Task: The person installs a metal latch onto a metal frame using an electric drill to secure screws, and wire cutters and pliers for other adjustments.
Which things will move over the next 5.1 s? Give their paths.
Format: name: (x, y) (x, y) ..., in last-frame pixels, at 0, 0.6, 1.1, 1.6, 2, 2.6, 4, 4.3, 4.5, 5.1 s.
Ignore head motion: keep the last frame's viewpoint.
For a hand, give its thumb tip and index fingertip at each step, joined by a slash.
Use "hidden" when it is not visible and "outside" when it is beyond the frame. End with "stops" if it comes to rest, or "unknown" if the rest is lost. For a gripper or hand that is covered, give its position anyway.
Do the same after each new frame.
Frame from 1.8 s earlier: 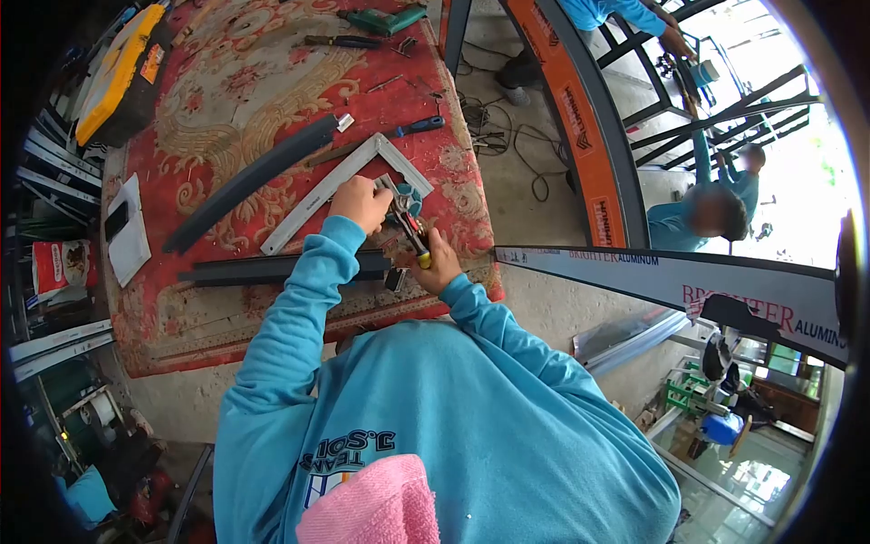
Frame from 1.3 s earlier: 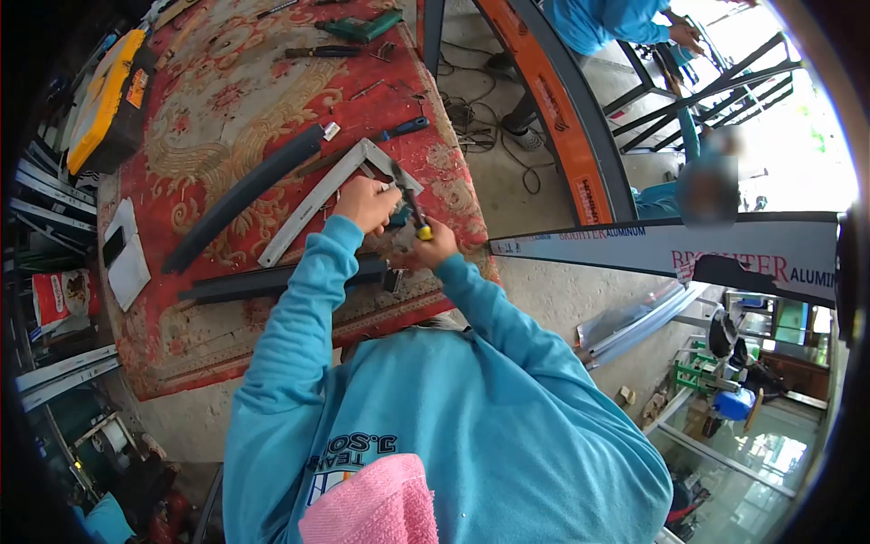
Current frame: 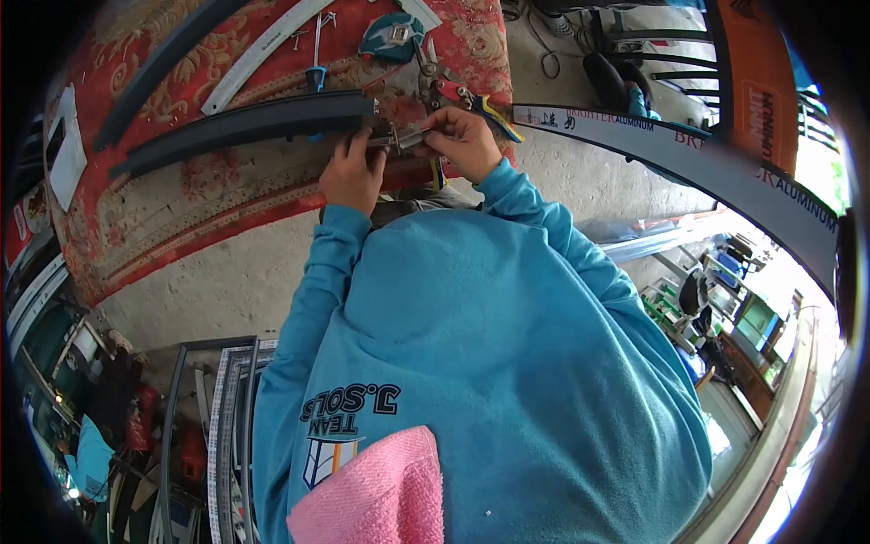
yellow-handled tin snips: (451, 95) (451, 95) (451, 95) (451, 95) (438, 90) (458, 142) (431, 182) stops
small flat metal strip: (412, 137) (399, 165) (389, 174) (381, 167) (373, 156) (367, 154) stops
metal latch with screws: (385, 139) (390, 171) (383, 179) (380, 168) (378, 154) (367, 150) stops
left hand: (384, 151)/(367, 133) (381, 186)/(375, 160) (383, 189)/(371, 169) (376, 178)/(367, 161) (372, 163)/(363, 155) (369, 157)/(360, 152) (365, 157)/(356, 156) stops
right hand: (429, 138)/(423, 129) (427, 165)/(420, 150) (420, 176)/(411, 163) (411, 169)/(402, 147) (431, 161)/(477, 86) (465, 184)/(473, 132) (462, 224)/(452, 184) stops

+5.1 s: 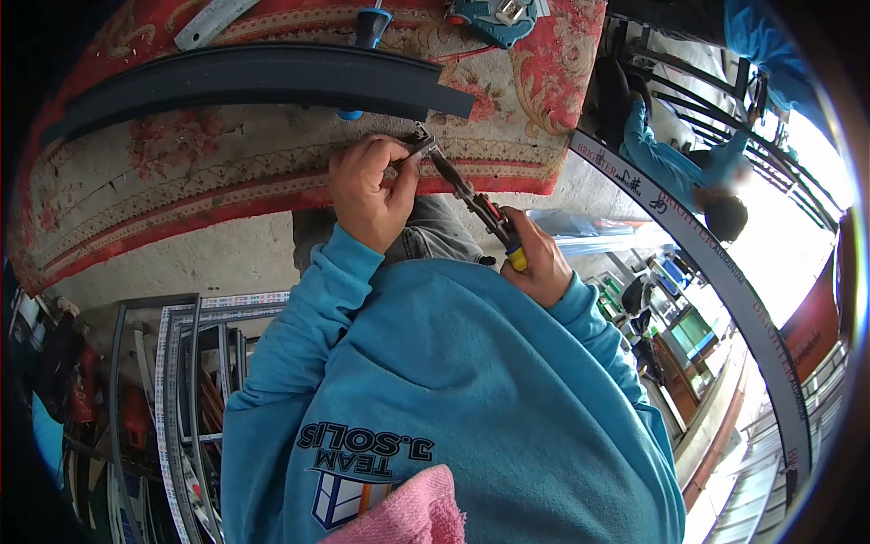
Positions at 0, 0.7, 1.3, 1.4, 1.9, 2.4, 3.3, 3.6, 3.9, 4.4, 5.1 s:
yellow-handled tin snips: (483, 208) (481, 206) (480, 200) (488, 205) (497, 174) (490, 137) (541, 146) (542, 141) (532, 124) (543, 147) (561, 146)
small flat metal strip: (419, 150) (415, 150) (415, 145) (419, 145) (444, 124) (473, 68) (542, 72) (557, 63) (564, 42) (568, 78) (597, 86)
left hand: (413, 161)/(406, 161) (413, 158)/(405, 159) (406, 155)/(400, 153) (409, 156)/(406, 152) (437, 144)/(432, 125) (474, 80)/(466, 70) (553, 94)/(526, 85) (567, 81)/(540, 94) (569, 59)/(543, 81) (578, 96)/(555, 116) (599, 103)/(574, 115)
right hand: (509, 263)/(507, 211) (505, 264)/(502, 213) (504, 251)/(503, 208) (505, 249)/(505, 203) (500, 206)/(505, 163) (479, 172)/(491, 155) (528, 194)/(537, 146) (524, 188)/(531, 140) (510, 173)/(523, 135) (522, 195)/(541, 144) (523, 202)/(546, 152)

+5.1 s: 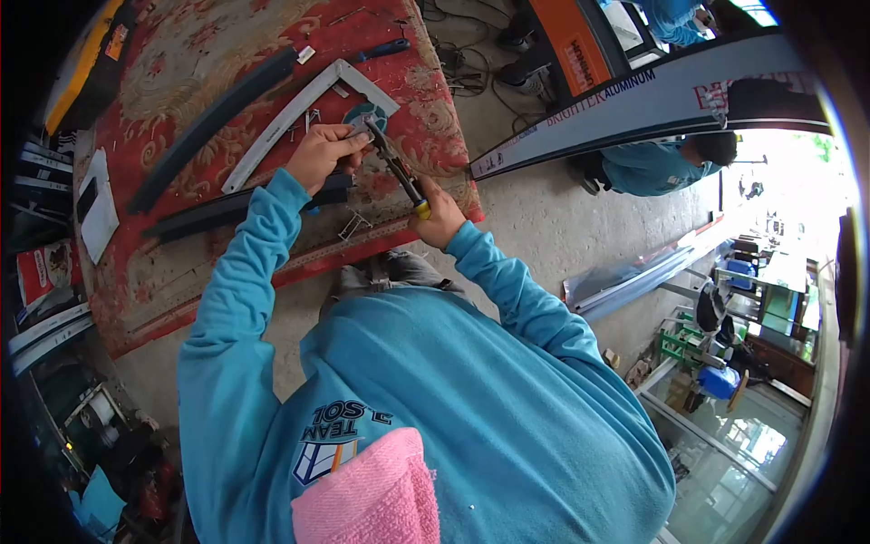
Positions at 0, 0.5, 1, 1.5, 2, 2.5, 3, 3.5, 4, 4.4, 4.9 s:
yellow-handled tin snips: (400, 170) (420, 181) (462, 312) (465, 212) (441, 170) (445, 197) (424, 172) (426, 169) (415, 174) stops
small flat metal strip: (363, 131) (383, 144) (451, 277) (340, 240) (346, 226) (393, 212) (378, 214) (347, 225) stops
left hand: (366, 136)/(369, 150) (392, 153)/(397, 165) (453, 271)/(451, 283) (348, 247)/(344, 243) (343, 233)/(338, 228) (392, 217)/(393, 214) (378, 210)/(380, 211) (346, 228)/(339, 226) stops
right hand: (414, 219)/(414, 182) (426, 231)/(428, 203) (443, 341)/(448, 332) (454, 262)/(467, 246) (448, 203)/(459, 185) (439, 217)/(444, 217) (438, 218)/(426, 197) (434, 212)/(423, 177) (360, 222)/(349, 211) (355, 223)/(349, 216) (406, 223)/(406, 180)

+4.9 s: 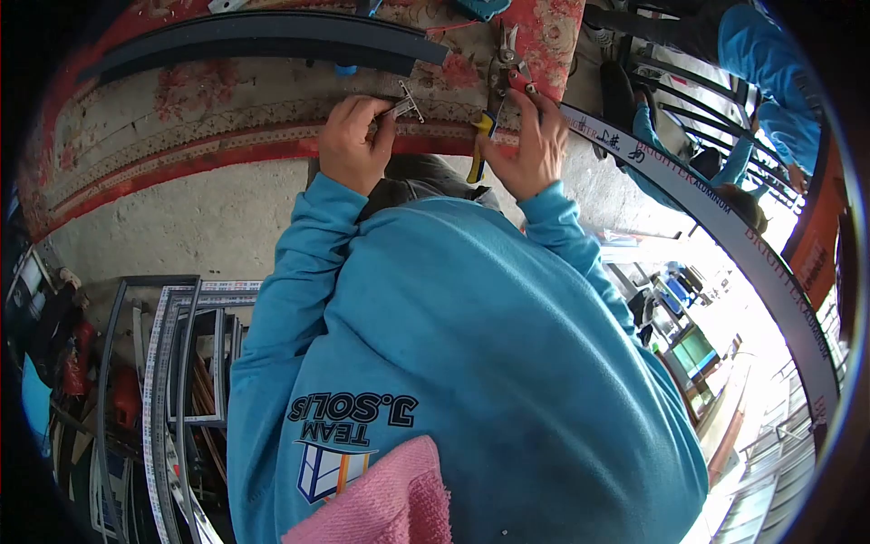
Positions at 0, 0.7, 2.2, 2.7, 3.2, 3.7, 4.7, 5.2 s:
yellow-handled tin snips: (508, 84) (532, 120) (535, 91) (514, 78) stops
small flat metal strip: (400, 107) (433, 80) (531, 38) (398, 108) stops
metal latch with screws: (404, 105) hidden hidden hidden (401, 116) (387, 104) stops
left hand: (391, 116)/(389, 107) (436, 84)/(430, 69) (518, 46)/(499, 41) (390, 113)/(389, 103) (388, 132)/(390, 121) (396, 118)/(382, 94) (387, 119)/(384, 99) (394, 118)/(385, 106)
right hand: (476, 143)/(507, 93) (522, 172)/(548, 122) (497, 135)/(507, 120) (482, 122)/(560, 93) (425, 132)/(420, 102) (417, 112)/(415, 93) (405, 114)/(409, 99) (417, 113)/(413, 96)

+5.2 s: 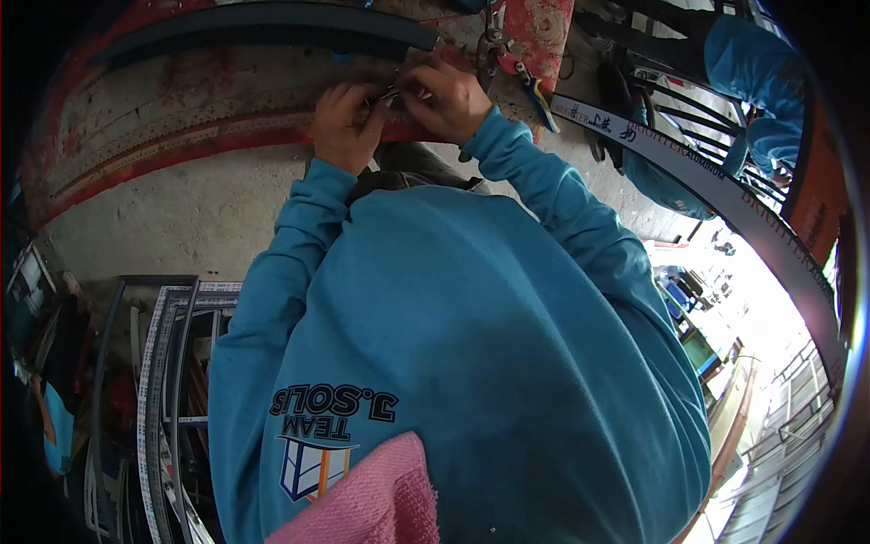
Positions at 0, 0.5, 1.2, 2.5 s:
small flat metal strip: (387, 95) (384, 92) (384, 181) (652, 281)
metal latch with screws: (383, 97) (379, 96) (376, 181) (651, 286)
left hand: (387, 103)/(379, 91) (387, 102)/(378, 88) (374, 187)/(375, 171) (648, 294)/(663, 284)
right hand: (409, 98)/(406, 81) (404, 92)/(405, 79) (399, 189)/(407, 173) (650, 285)/(652, 281)

